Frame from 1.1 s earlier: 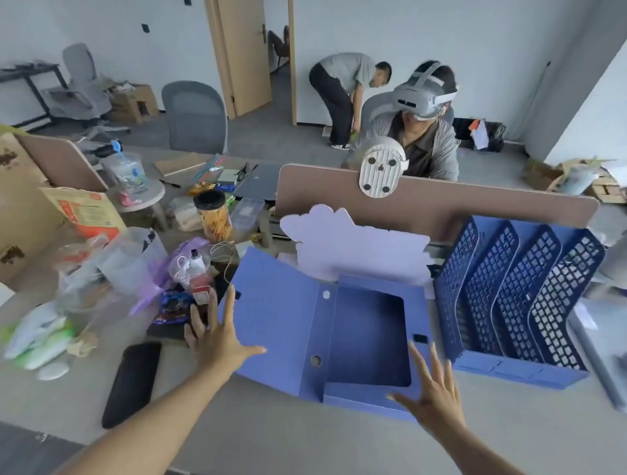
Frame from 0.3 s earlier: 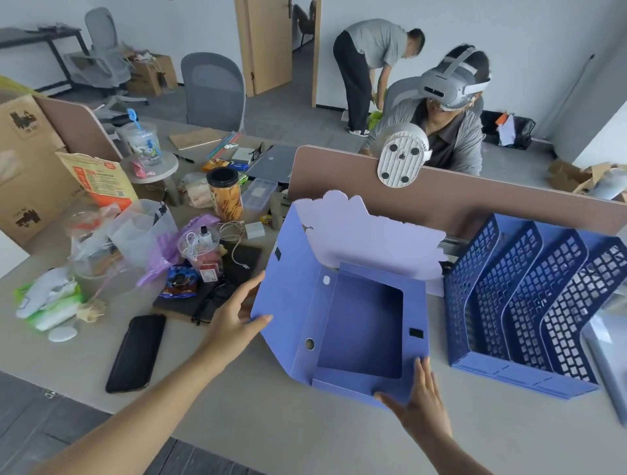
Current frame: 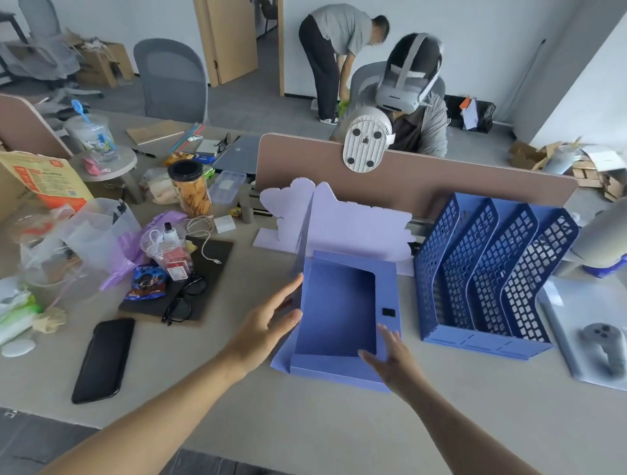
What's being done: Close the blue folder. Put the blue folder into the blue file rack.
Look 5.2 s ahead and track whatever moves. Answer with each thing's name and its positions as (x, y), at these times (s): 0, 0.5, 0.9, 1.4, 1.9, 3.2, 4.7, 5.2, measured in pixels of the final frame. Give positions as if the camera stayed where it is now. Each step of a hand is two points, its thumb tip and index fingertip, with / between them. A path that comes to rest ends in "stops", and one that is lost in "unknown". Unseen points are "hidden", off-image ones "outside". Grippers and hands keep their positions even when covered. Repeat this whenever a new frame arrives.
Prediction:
blue box folder: (341, 313) (344, 311) (354, 310) (361, 318) (361, 318) (429, 252) (527, 226) (492, 240)
left hand: (303, 309)/(304, 277) (326, 292)/(301, 280) (347, 315)/(323, 291) (355, 332)/(337, 299) (355, 335)/(337, 296) (405, 294)/(380, 217) (502, 250)/(499, 191) (471, 273)/(476, 216)
right hand: (359, 349)/(377, 323) (363, 289)/(374, 274) (386, 331)/(400, 310) (396, 352)/(410, 329) (396, 357)/(412, 327) (490, 282)/(545, 258) (508, 268)/(550, 264) (468, 288)/(506, 280)

